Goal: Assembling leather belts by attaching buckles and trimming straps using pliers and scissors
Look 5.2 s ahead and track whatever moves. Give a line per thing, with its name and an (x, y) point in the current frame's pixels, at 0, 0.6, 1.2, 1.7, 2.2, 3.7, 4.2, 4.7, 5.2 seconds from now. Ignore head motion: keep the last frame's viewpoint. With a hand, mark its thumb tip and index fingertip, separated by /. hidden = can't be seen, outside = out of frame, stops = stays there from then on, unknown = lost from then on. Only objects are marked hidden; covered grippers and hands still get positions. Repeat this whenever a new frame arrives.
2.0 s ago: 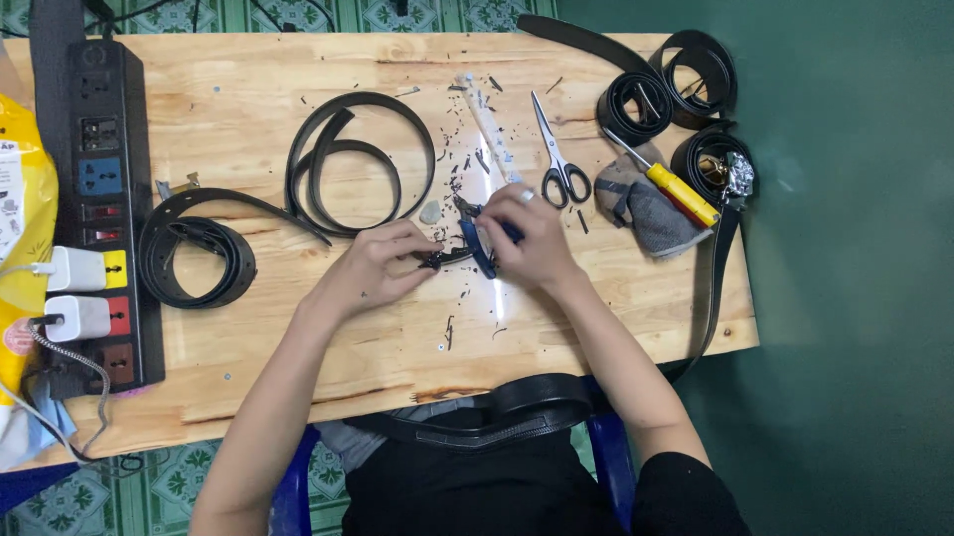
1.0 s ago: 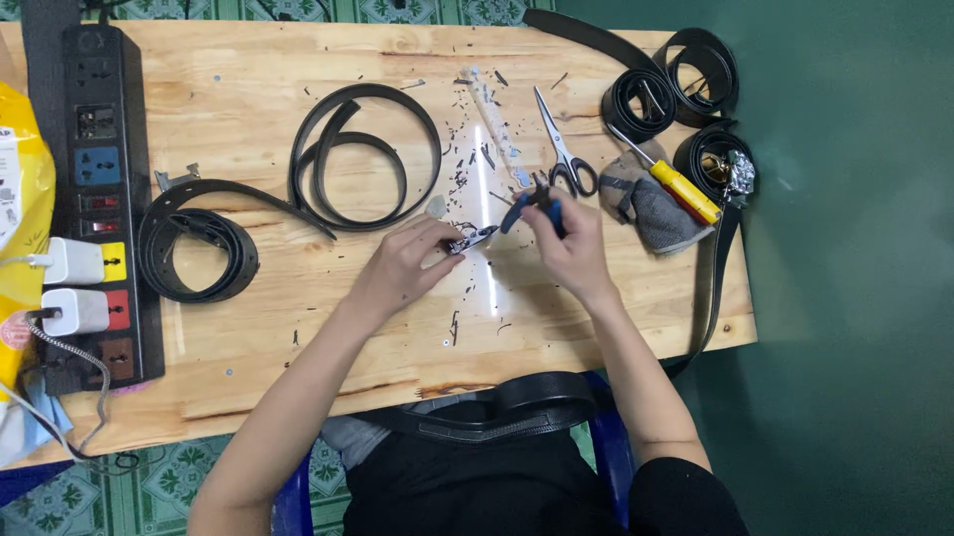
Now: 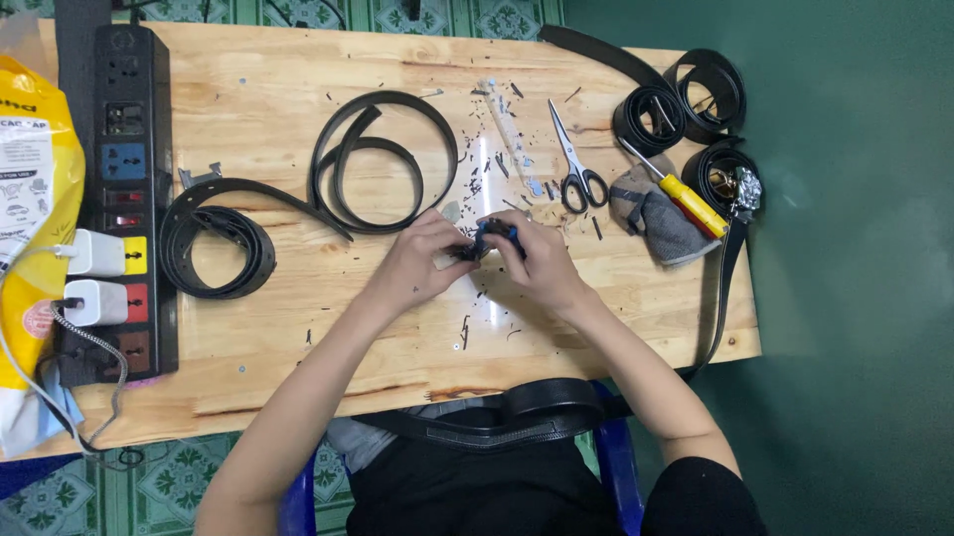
blue-handled cutting pliers: (499, 234) (510, 227) (532, 210) (533, 210) (504, 200) (514, 249) (513, 245) (545, 198) (546, 204)
black and silver belt buckle: (470, 250) (472, 249) (471, 248) (470, 248) (468, 246) (474, 250) (474, 248) (467, 226) (459, 237)
left hand: (478, 260)/(477, 243) (478, 264)/(475, 246) (477, 266)/(473, 245) (469, 263)/(471, 242) (471, 261)/(472, 226) (472, 258)/(481, 231) (473, 258)/(481, 231) (461, 229)/(461, 205) (477, 254)/(459, 220)
right hand: (499, 224)/(496, 219) (503, 219)/(502, 216) (531, 209)/(520, 210) (529, 208)/(516, 205) (493, 194)/(488, 195) (505, 244)/(502, 234) (509, 242)/(505, 237) (544, 184)/(535, 194) (546, 188)/(532, 191)

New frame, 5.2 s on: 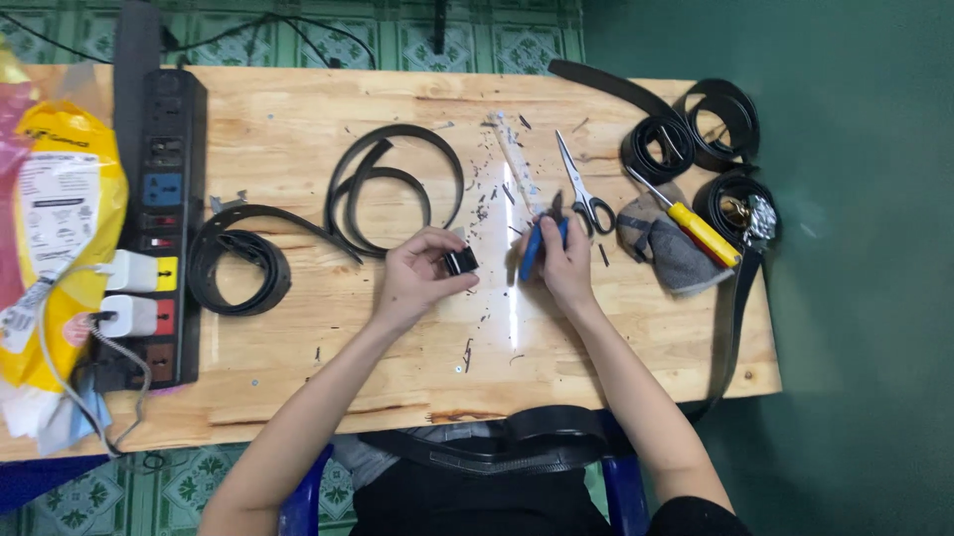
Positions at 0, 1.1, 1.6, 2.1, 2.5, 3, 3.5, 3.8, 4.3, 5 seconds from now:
blue-handled cutting pliers: (546, 231) (518, 245) (532, 239) (527, 247) (540, 241) (546, 248) (524, 227) (510, 234) (521, 231) (521, 231)
black and silver belt buckle: (459, 262) (460, 259) (460, 262) (459, 261) (462, 262) (461, 261) (459, 262) (456, 260) (469, 262) (483, 256)
left hand: (476, 278)/(460, 245) (469, 261)/(465, 247) (478, 278)/(466, 253) (476, 277)/(467, 254) (478, 279)/(467, 255) (477, 276)/(464, 251) (473, 267)/(462, 244) (461, 258)/(453, 236) (477, 284)/(457, 238) (470, 274)/(453, 234)
right hand: (545, 215)/(532, 218) (516, 233)/(505, 236) (512, 243)/(523, 228) (511, 249)/(519, 237) (526, 235)/(524, 231) (531, 239)/(519, 241) (523, 243)/(526, 230) (501, 251)/(523, 238) (479, 283)/(478, 243) (484, 271)/(486, 238)

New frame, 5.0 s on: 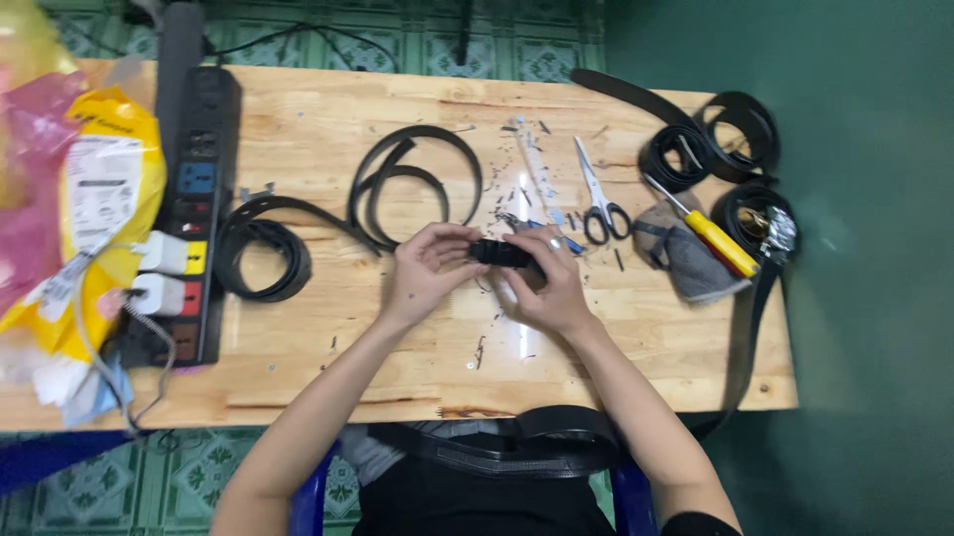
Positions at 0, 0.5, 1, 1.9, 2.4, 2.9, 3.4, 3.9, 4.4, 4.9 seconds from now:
left hand: (486, 270)/(471, 231) (487, 267)/(481, 248) (487, 272)/(481, 244) (489, 274)/(486, 248) (493, 287)/(486, 246) (480, 263)/(473, 232) (487, 268)/(476, 232) stops
right hand: (501, 267)/(503, 235) (487, 278)/(489, 253) (499, 270)/(492, 254) (497, 271)/(495, 252) stops

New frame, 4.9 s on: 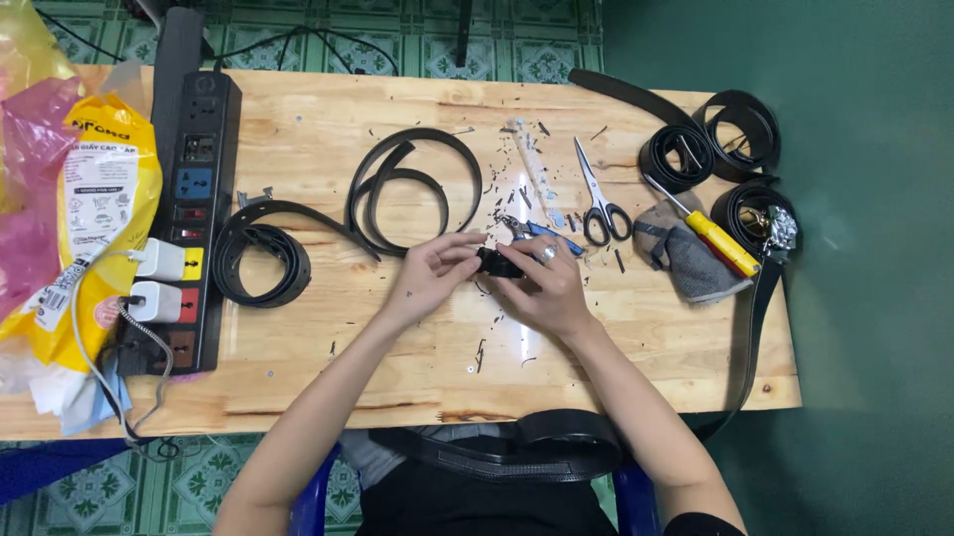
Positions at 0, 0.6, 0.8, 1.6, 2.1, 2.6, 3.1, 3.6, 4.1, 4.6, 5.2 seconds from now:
black and silver belt buckle: (499, 262) (502, 261) (504, 264) (504, 255) (524, 242) (532, 248) (532, 254) (532, 255) (537, 253) (535, 252) (523, 275)
loosely coiled black leather strap: (413, 180) (413, 180) (413, 180) (413, 180) (414, 185) (415, 191) (413, 193) (416, 193) (417, 202) (417, 205) (424, 224)
left hand: (480, 261)/(482, 233) (479, 261)/(483, 229) (488, 270)/(481, 233) (468, 247)/(465, 228) (392, 221)/(388, 176) (458, 252)/(470, 236) (473, 253)/(471, 237) (458, 232)/(455, 214) (378, 206)/(393, 189) (386, 207)/(408, 197) (421, 228)/(432, 197)
right hand: (492, 272)/(497, 248) (489, 272)/(496, 244) (491, 272)/(495, 246) (498, 265)/(502, 240) (515, 255)/(523, 225) (528, 255)/(517, 225) (538, 242)/(515, 238) (529, 246)/(510, 241) (535, 242)/(514, 237) (532, 242)/(510, 239) (504, 273)/(517, 270)

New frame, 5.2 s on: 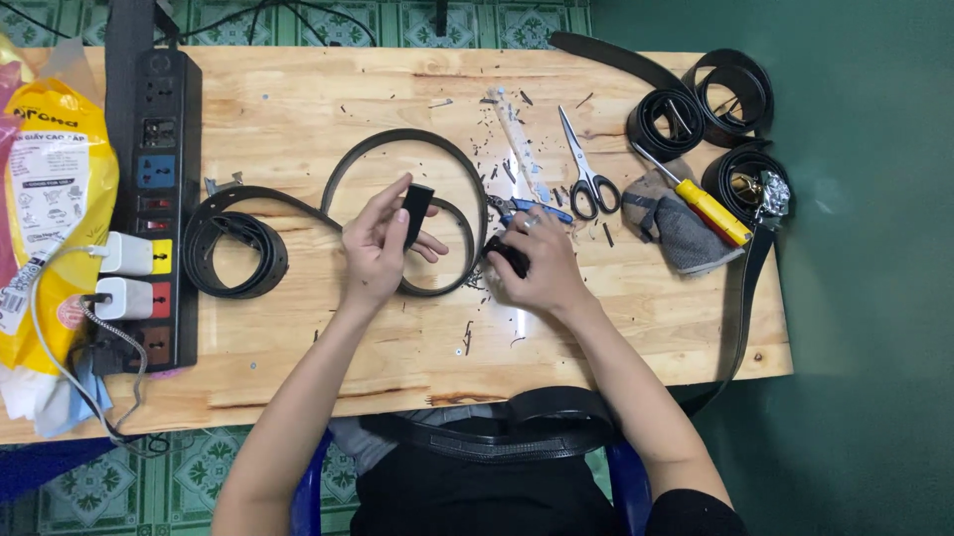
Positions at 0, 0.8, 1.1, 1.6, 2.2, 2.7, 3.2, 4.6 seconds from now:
black-handled scissors: (586, 174) (586, 174) (586, 174) (586, 174) (585, 172) (556, 177) (547, 225) (541, 239)
left hand: (399, 211)/(408, 177) (447, 244)/(454, 229) (446, 241)/(454, 227) (451, 240)/(453, 221) (446, 211)/(449, 193) (481, 141)/(491, 142) (495, 167)/(509, 171) (518, 188)/(533, 196)
right hand: (489, 254)/(503, 250) (467, 274)/(467, 221) (469, 274)/(465, 227) (540, 215)/(535, 202) (590, 194)/(607, 192) (555, 201)/(534, 182) (532, 280)/(530, 253) (521, 284)/(535, 267)

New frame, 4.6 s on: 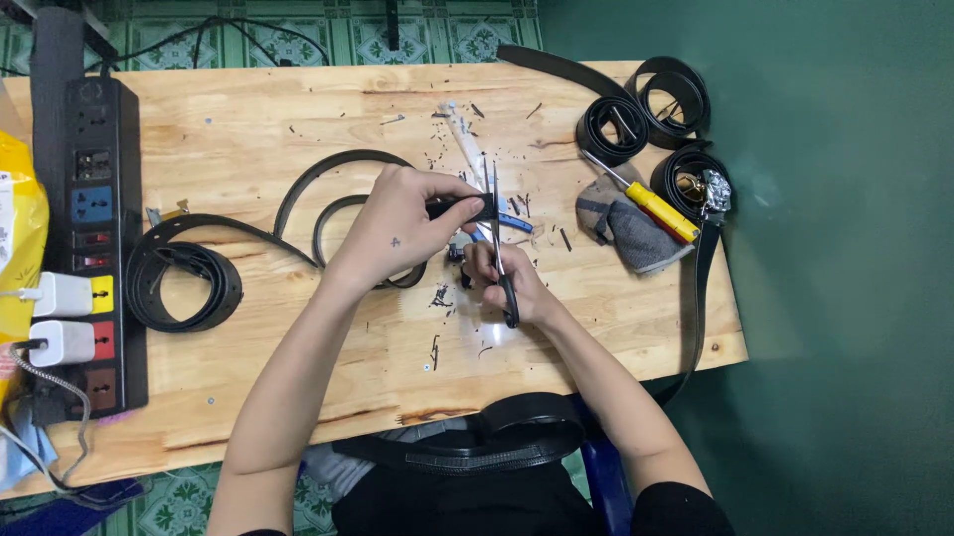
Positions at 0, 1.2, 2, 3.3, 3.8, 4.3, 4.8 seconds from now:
left hand: (469, 202)/(485, 210) (468, 213)/(478, 226) (469, 215)/(481, 227) (467, 224)/(483, 233) (471, 225)/(484, 235) (461, 214)/(481, 218) (463, 215)/(475, 219)
right hand: (480, 296)/(495, 278) (484, 293)/(495, 281) (472, 291)/(492, 281) (476, 293)/(490, 278) (478, 299)/(494, 281) (485, 294)/(499, 278) (459, 276)/(494, 269)

